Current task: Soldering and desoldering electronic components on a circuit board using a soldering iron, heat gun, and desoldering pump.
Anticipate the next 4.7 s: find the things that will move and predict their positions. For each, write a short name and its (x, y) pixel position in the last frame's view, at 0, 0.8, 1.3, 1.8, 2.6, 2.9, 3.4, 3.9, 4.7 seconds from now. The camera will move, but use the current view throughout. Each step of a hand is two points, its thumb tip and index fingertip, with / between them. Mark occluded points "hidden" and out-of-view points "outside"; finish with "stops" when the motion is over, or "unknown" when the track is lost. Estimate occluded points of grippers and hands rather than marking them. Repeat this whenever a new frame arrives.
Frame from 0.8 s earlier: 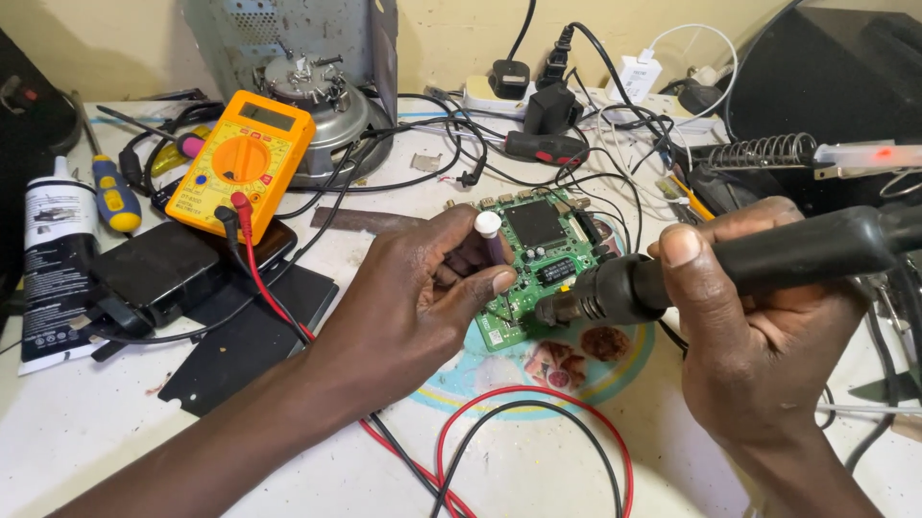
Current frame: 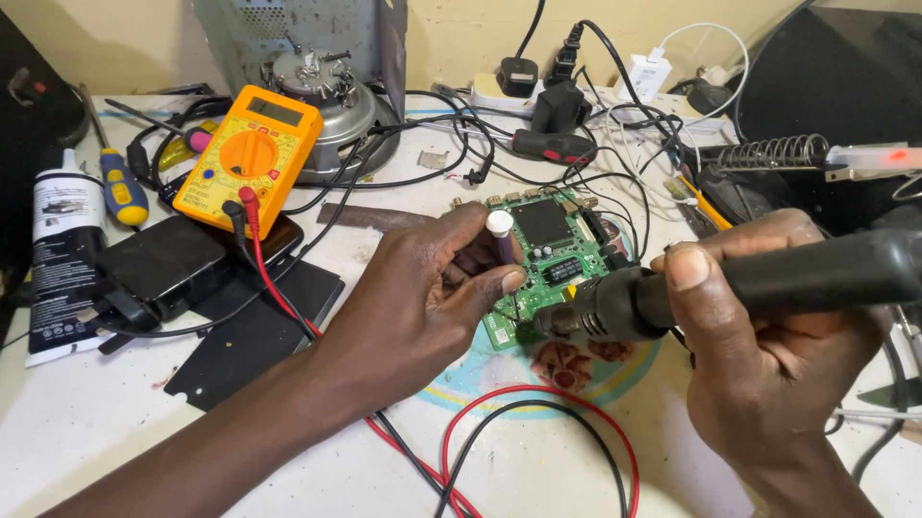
black heat gun: (732, 291) (723, 314) (727, 305) (740, 276) (750, 256) (751, 255) (745, 252) (745, 251) (913, 269)
right hand: (692, 257)/(694, 291) (649, 283)/(658, 299) (670, 272)/(675, 288) (701, 239)/(701, 276) (713, 215)/(706, 259) (709, 216)/(709, 260) (692, 215)/(699, 266) (687, 216)/(698, 259) outside

